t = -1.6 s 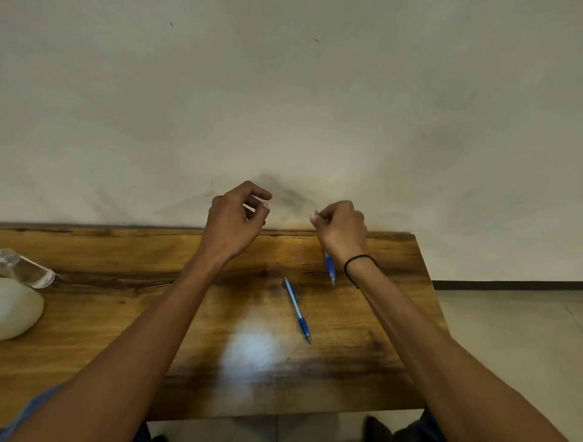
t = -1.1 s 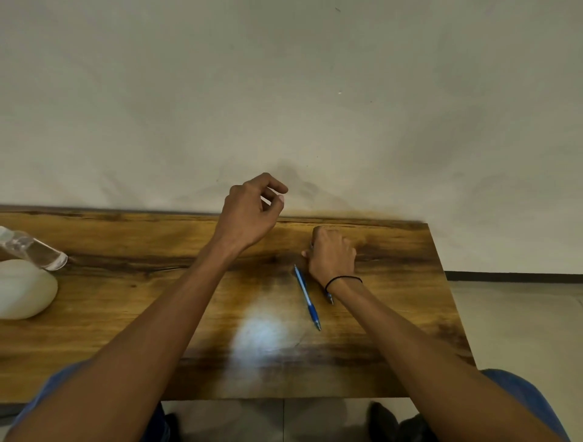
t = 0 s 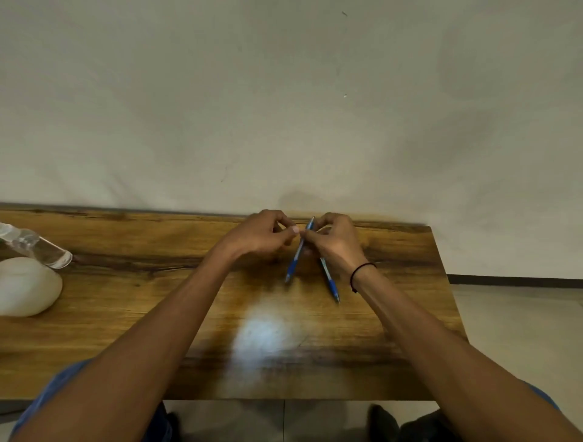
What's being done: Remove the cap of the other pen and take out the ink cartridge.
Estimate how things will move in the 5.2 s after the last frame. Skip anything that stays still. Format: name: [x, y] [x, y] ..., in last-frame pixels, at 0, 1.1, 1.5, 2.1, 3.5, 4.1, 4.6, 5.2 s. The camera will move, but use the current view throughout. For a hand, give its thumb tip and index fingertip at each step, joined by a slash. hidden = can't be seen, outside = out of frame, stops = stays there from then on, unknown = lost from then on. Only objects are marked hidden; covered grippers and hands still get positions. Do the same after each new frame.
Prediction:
blue mechanical pencil: [300, 250] [288, 268] [290, 271] stops
translucent purple lead case: hidden hidden hidden [343, 242] [332, 223] [324, 219] [299, 224] [307, 216]
small blue case cap: hidden hidden hidden [336, 240] hidden [306, 271] stops
left hand: [297, 228]/[295, 226] [295, 266]/[287, 243] [303, 263]/[287, 239] [295, 238]/[284, 224] [308, 266]/[303, 268] [276, 199]/[302, 217] [240, 196]/[306, 192] [238, 193]/[305, 190]
right hand: [300, 232]/[310, 233] [327, 245]/[325, 242] [329, 251]/[328, 244] [334, 240]/[344, 241] [326, 214]/[332, 219] [321, 222]/[320, 215] [319, 231]/[302, 218] [311, 229]/[301, 221]

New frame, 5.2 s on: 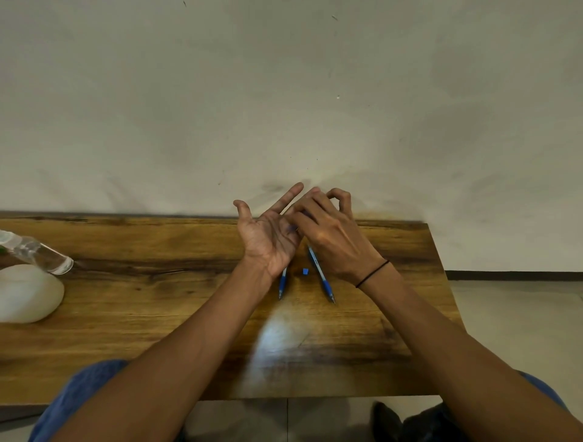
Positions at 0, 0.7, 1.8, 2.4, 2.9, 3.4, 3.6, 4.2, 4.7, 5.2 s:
translucent purple lead case: [304, 216] [314, 206] [325, 200] [326, 201] [329, 202] [327, 204] [328, 204] [313, 209] [294, 211] [289, 209]
thin pencil lead: hidden hidden hidden [307, 202] [305, 198] [306, 200] [304, 196] [292, 193] [295, 192] [290, 188]
left hand: [236, 196]/[302, 191] [276, 194]/[289, 198] [302, 205]/[304, 199] [298, 204]/[301, 201] [292, 198]/[295, 196] [297, 199]/[300, 196] [292, 196]/[294, 193] [280, 197]/[282, 195] [290, 196]/[289, 197] [280, 193]/[282, 194]
right hand: [308, 229]/[299, 222] [321, 206]/[314, 202] [331, 204]/[323, 197] [329, 205]/[323, 197] [330, 206]/[325, 199] [327, 208]/[321, 200] [328, 207]/[323, 199] [310, 206]/[318, 198] [292, 210]/[300, 208] [307, 252]/[307, 248]

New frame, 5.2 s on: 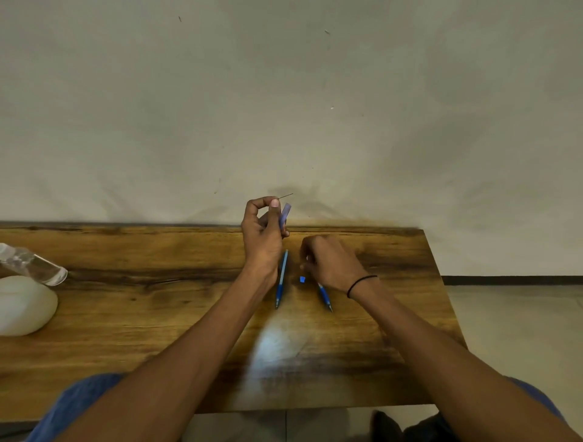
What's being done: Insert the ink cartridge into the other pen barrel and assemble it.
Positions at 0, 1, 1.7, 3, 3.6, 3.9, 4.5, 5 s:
translucent purple lead case: [284, 217] [283, 218] [292, 232] [328, 237] [323, 247] stops
small blue case cap: [302, 279] [302, 216] [302, 225] hidden hidden hidden hidden hidden
thin pencil lead: [285, 196] [285, 199] [293, 208] [285, 210] [293, 216] [297, 219] [308, 221] [309, 220]
left hand: [275, 201]/[277, 202] [274, 202]/[276, 204] [282, 208]/[280, 209] [273, 213]/[275, 212] [283, 220]/[285, 219] [291, 223]/[291, 221] [299, 230]/[291, 235] [292, 252]/[282, 254]
right hand: [304, 260]/[303, 256] [307, 211]/[307, 208] [303, 221]/[304, 221] [344, 237]/[342, 233] [321, 238]/[321, 233] [303, 224]/[303, 217] [314, 215]/[314, 212] [316, 211]/[315, 211]

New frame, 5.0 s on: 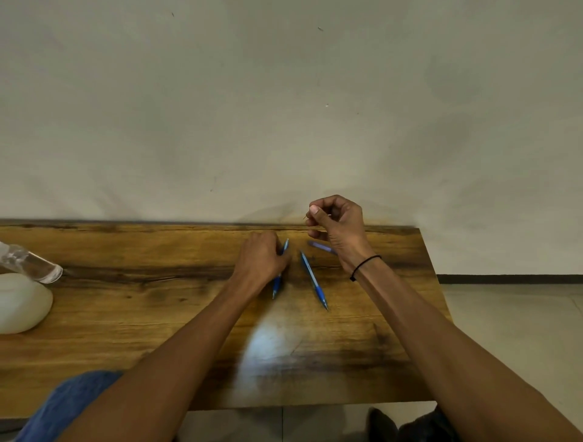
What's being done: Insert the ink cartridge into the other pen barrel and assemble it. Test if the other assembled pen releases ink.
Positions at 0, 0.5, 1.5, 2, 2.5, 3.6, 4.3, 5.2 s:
blue mechanical pencil: [281, 269] [294, 243] [296, 242] [295, 241] [292, 241] [295, 241] [297, 242] [315, 173]
left hand: [289, 250]/[280, 253] [297, 235]/[294, 228] [297, 235]/[295, 229] [297, 233]/[295, 229] [296, 233]/[294, 228] [298, 233]/[296, 226] [299, 234]/[297, 228] [264, 173]/[268, 179]
right hand: [313, 210]/[312, 209] [305, 207]/[307, 207] [309, 210]/[307, 208] [321, 258]/[312, 251] [311, 230]/[310, 229] [310, 217]/[301, 219] [303, 223]/[302, 224] [322, 137]/[305, 164]

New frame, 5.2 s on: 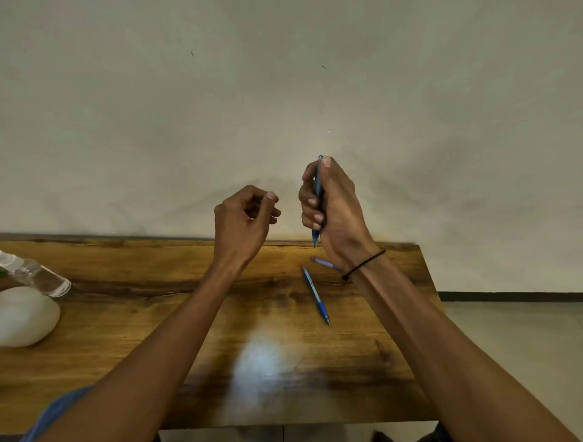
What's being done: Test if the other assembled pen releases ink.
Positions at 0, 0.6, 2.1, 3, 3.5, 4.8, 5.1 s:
blue mechanical pencil: [318, 200] [334, 183] [365, 139] [373, 138] [370, 141] stops
left hand: [268, 191]/[272, 197] [279, 189]/[281, 194] [276, 174]/[278, 183] [278, 175]/[279, 183] [278, 173]/[278, 180] [281, 177]/[280, 184] [281, 180]/[280, 186]
right hand: [323, 160]/[307, 184] [347, 125]/[340, 167] [394, 34]/[390, 104] [408, 38]/[404, 104] [409, 53]/[405, 103] [408, 63]/[405, 109] [408, 60]/[403, 109]

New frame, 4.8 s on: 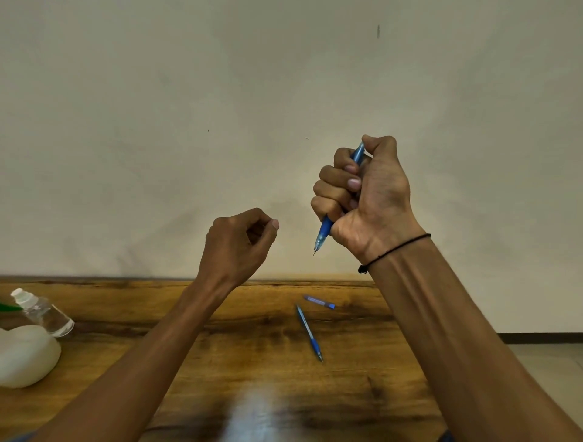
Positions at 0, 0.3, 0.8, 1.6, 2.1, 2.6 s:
blue mechanical pencil: [340, 196] [340, 195] [342, 201] [306, 271] [288, 323] [287, 337]
left hand: [275, 220]/[274, 226] [275, 222]/[274, 227] [280, 225]/[278, 230] [278, 236]/[279, 242] [284, 246]/[283, 254] [284, 258]/[283, 264]
right hand: [361, 141]/[357, 172] [360, 139]/[356, 172] [361, 149]/[356, 177] [298, 239]/[306, 248] [275, 296]/[287, 302] [272, 309]/[284, 305]

